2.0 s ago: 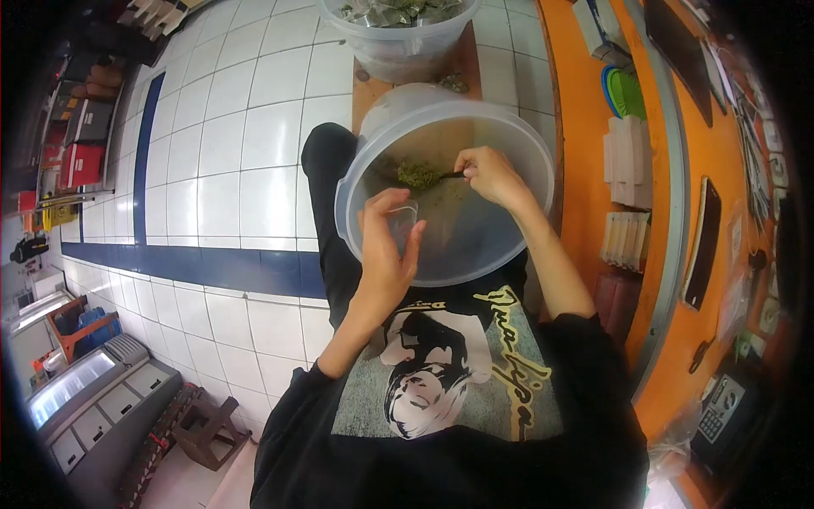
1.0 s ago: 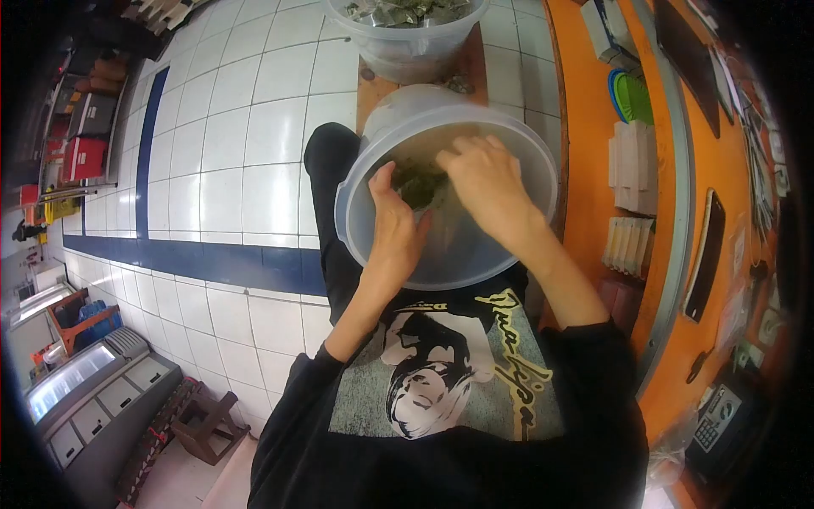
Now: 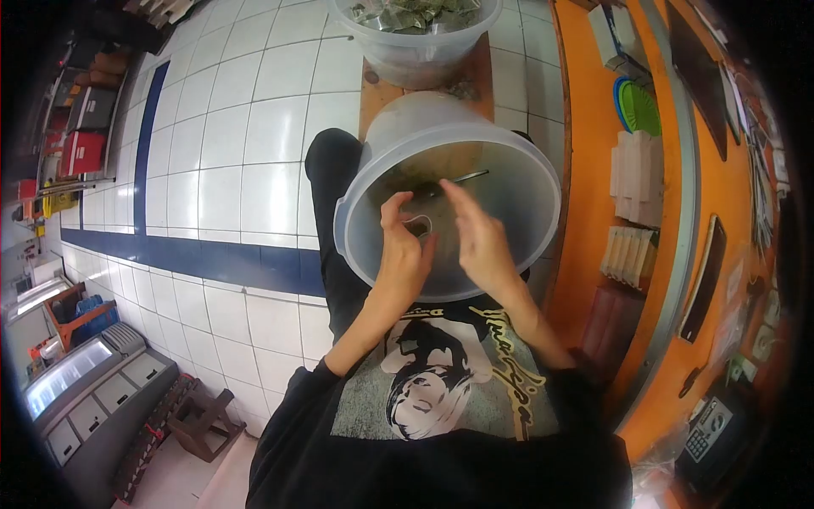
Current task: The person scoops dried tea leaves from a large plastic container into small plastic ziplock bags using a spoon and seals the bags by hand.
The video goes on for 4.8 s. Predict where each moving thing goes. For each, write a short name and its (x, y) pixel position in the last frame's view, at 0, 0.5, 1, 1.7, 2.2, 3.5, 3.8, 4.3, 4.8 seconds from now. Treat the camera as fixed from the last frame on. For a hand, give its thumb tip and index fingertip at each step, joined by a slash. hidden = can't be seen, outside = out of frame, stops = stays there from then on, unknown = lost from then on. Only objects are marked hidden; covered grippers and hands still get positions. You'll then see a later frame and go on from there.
black spoon: (458, 181) (458, 181) (458, 181) (458, 181) (458, 181) (458, 181) (458, 181) (442, 191) (464, 179)
small clear ziplock bag: (416, 228) (445, 258) (447, 272) hidden hidden hidden hidden hidden hidden
small clear ziplock bag: hidden hidden (499, 285) (593, 152) (448, 276) (443, 268) (445, 271) (340, 268) (342, 222)
left hand: (432, 235)/(408, 198) (425, 268)/(400, 238) (435, 280)/(397, 250) (409, 311)/(321, 214) (427, 280)/(420, 254) (432, 277)/(430, 261) (433, 281)/(437, 243) (347, 275)/(315, 223) (351, 220)/(325, 207)
right hand: (450, 233)/(435, 193) (469, 263)/(466, 253) (466, 275)/(466, 250) (539, 124)/(553, 69) (429, 287)/(447, 231) (458, 267)/(461, 260) (457, 272)/(448, 268) (458, 177)/(456, 171) (480, 185)/(481, 171)

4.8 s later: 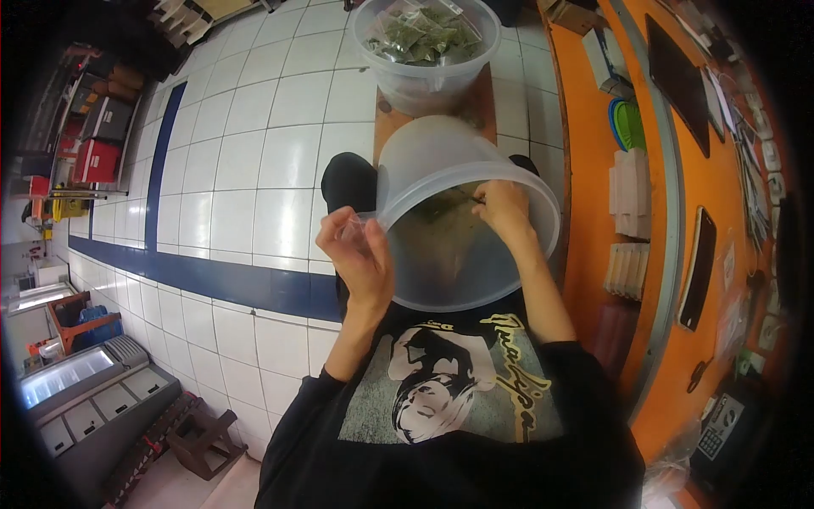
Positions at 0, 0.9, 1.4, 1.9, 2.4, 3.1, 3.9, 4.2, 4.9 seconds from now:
black spoon: (468, 199) (427, 198) (430, 201) (458, 213) (459, 206) (440, 210) (456, 213) (461, 207) (459, 216)
small clear ziplock bag: (360, 228) (366, 210) (323, 251) (330, 258) (333, 254) (335, 253) (328, 260) (330, 260) (336, 258)
left hand: (368, 226)/(345, 214) (366, 210)/(352, 195) (314, 259)/(283, 248) (334, 280)/(304, 266) (346, 272)/(321, 270) (339, 263)/(320, 264) (339, 263)/(318, 267) (347, 266)/(327, 267) (350, 262)/(330, 263)
right hand: (483, 203)/(484, 190) (434, 198)/(432, 187) (443, 195)/(441, 193) (480, 210)/(474, 205) (486, 208)/(481, 201) (458, 215)/(454, 210) (476, 227)/(471, 216) stops

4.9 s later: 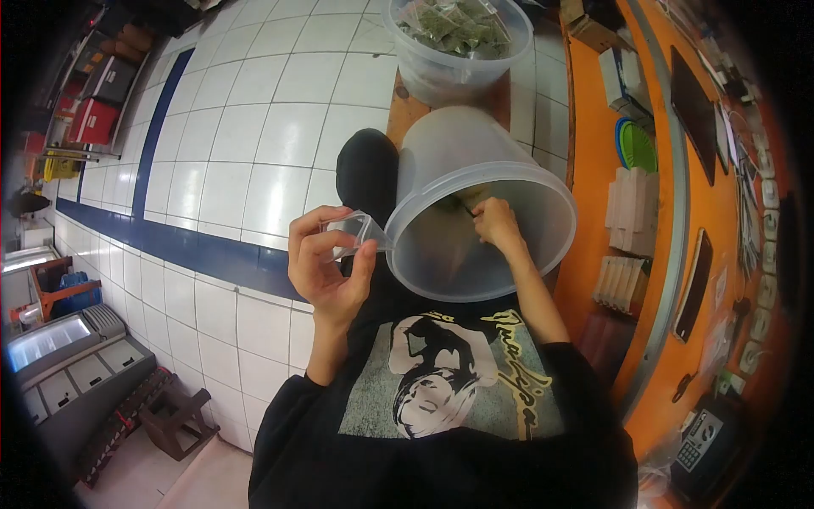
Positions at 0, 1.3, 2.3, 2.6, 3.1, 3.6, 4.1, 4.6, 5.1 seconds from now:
small clear ziplock bag: (356, 233) (359, 224) (360, 220) (359, 217) (360, 217) (360, 227) (458, 275) (429, 220) (424, 218)
left hand: (371, 238)/(348, 238) (375, 227)/(357, 231) (382, 221)/(361, 226) (377, 218)/(360, 226) (381, 217)/(359, 224) (380, 231)/(355, 238) (465, 290)/(451, 276) (443, 226)/(416, 196) (442, 227)/(413, 199)
right hand: (481, 222)/(479, 213) (432, 202)/(428, 195) (431, 203)/(428, 194) (429, 201)/(426, 193) (427, 205)/(426, 194) (426, 198)/(423, 194) (447, 202)/(444, 198) (493, 210)/(485, 205) (500, 219)/(488, 208)

